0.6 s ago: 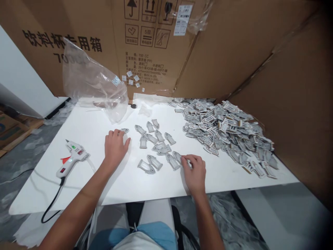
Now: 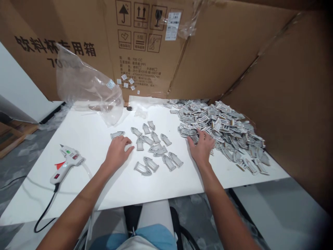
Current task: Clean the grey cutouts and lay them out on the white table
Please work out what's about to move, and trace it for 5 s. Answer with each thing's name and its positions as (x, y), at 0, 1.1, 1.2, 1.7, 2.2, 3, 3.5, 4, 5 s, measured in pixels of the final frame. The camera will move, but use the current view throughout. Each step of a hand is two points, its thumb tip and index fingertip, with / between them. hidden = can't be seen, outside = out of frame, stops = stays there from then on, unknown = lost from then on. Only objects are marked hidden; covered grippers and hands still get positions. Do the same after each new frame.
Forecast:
grey arch-shaped cutout: (195, 138) (154, 166) (154, 163) (152, 166) (152, 165) (153, 167) (180, 167) (186, 161) (186, 161)
left hand: (133, 146)/(131, 145) (139, 148)/(136, 145) (143, 151)/(140, 150) (151, 165)/(153, 161) (152, 165)/(151, 162) (153, 170)/(149, 166) (144, 154)/(142, 151) (136, 149)/(131, 144) (129, 140)/(131, 140)
right hand: (189, 137)/(196, 130) (155, 166)/(155, 160) (155, 164)/(155, 157) (153, 165)/(155, 159) (154, 165)/(155, 160) (154, 167)/(154, 161) (183, 163)/(186, 159) (190, 152)/(191, 147) (196, 145)/(201, 141)

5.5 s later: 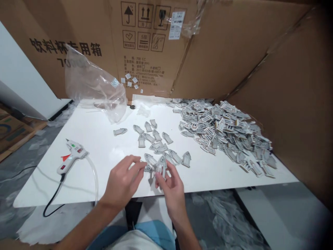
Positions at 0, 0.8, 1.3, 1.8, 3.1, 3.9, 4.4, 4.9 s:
grey arch-shaped cutout: (161, 168) (143, 179) (145, 177) (138, 181) (130, 179) (130, 179) (128, 178) (116, 159)
grey arch-shaped cutout: hidden hidden hidden hidden (154, 173) (143, 172) (142, 172) (151, 168)
left hand: (140, 168)/(148, 164) (141, 195)/(148, 189) (145, 195)/(153, 184) (129, 198)/(138, 192) (121, 174)/(119, 174) (129, 177)/(126, 182) (126, 174)/(125, 175) (116, 161)/(113, 162)
right hand: (157, 172)/(163, 160) (148, 189)/(146, 174) (150, 187)/(148, 174) (200, 155)/(200, 153) (157, 177)/(157, 164) (145, 176)/(144, 163) (144, 177)/(144, 164) (152, 171)/(155, 163)

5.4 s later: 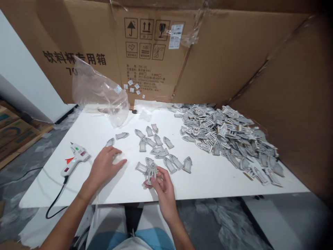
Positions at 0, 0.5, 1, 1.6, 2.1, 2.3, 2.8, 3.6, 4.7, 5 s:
grey arch-shaped cutout: (151, 174) (147, 173) (144, 173) (145, 171) (105, 133) (107, 134) (116, 132) stops
grey arch-shaped cutout: hidden hidden hidden hidden hidden hidden (202, 147) (145, 167) (107, 141) (106, 141)
left hand: (123, 157)/(121, 153) (124, 161)/(122, 161) (145, 173)/(143, 173) (146, 172)/(145, 175) (104, 133)/(101, 135) (108, 133)/(104, 134) (124, 162)/(125, 158) (135, 168)/(134, 168) (106, 141)/(106, 140) (103, 142)/(102, 140)
right hand: (153, 176)/(155, 168) (148, 176)/(152, 166) (148, 176)/(148, 167) (147, 178)/(148, 167) (178, 167)/(177, 164) (203, 160)/(201, 158) (203, 151)/(201, 146) (149, 170)/(151, 160) (183, 166)/(184, 161) (201, 165)/(201, 164)

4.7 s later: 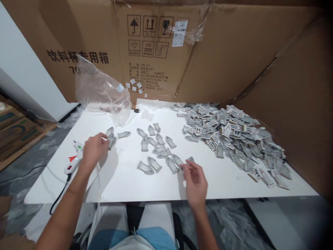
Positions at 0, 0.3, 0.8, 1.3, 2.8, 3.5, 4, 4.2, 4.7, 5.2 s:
grey arch-shaped cutout: hidden hidden (222, 153) (221, 160) (146, 169) (138, 160) (102, 132) stops
grey arch-shaped cutout: hidden hidden hidden hidden hidden hidden hidden (205, 136) (209, 136) (153, 170)
left hand: (108, 140)/(108, 139) (105, 141)/(104, 138) (106, 140)/(109, 136) (127, 154)/(127, 152) (144, 178)/(150, 177) (138, 169)/(141, 164) (103, 136)/(103, 137) (107, 138)/(108, 137) (127, 166)/(129, 166) (128, 168)/(130, 168)
right hand: (185, 166)/(187, 161) (204, 166)/(204, 164) (213, 154)/(218, 149) (216, 155)/(223, 154) (149, 174)/(148, 161) (150, 178)/(148, 163) (207, 151)/(206, 148) (199, 139)/(200, 131) (206, 138)/(210, 132) (156, 171)/(161, 159)

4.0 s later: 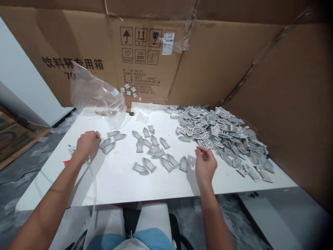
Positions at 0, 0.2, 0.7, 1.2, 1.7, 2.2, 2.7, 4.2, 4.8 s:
grey arch-shaped cutout: hidden (195, 135) (197, 135) (147, 169) (147, 168) (147, 169) (147, 170) (127, 183) (127, 183)
grey arch-shaped cutout: hidden hidden hidden hidden hidden hidden hidden (211, 150) (196, 154)
left hand: (99, 139)/(98, 140) (102, 140)/(103, 140) (123, 167)/(124, 167) (123, 169)/(125, 169) (144, 170)/(145, 172) (143, 169)/(142, 173) (146, 168)/(143, 167) (116, 162)/(116, 161) (120, 166)/(122, 164)
right hand: (197, 149)/(196, 147) (191, 139)/(191, 131) (195, 137)/(200, 132) (150, 170)/(155, 159) (152, 170)/(151, 161) (153, 170)/(150, 163) (155, 171)/(152, 164) (207, 146)/(207, 146) (194, 156)/(194, 151)

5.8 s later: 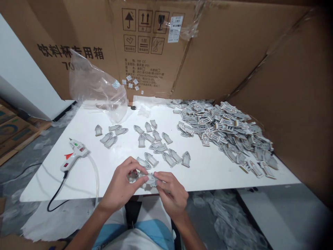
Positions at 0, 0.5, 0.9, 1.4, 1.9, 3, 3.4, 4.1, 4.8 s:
grey arch-shaped cutout: (151, 181) (161, 183) (156, 172) stops
grey arch-shaped cutout: (206, 140) (206, 140) (208, 141) (184, 159) (150, 168) (156, 176) (162, 191) (151, 165) (150, 164)
left hand: (147, 175)/(148, 172) (154, 184)/(156, 186) (146, 168)/(144, 170) (117, 161)/(116, 161) (124, 165)/(127, 163) (156, 194)/(163, 188) (158, 205)/(163, 199) (155, 183)/(159, 173) (122, 160)/(121, 159)
right hand: (158, 182)/(155, 185) (204, 146)/(209, 143) (205, 143)/(209, 142) (183, 164)/(189, 157) (151, 172)/(154, 158) (158, 186)/(159, 170) (167, 181)/(162, 184) (188, 142)/(190, 139) (189, 144)/(192, 139)

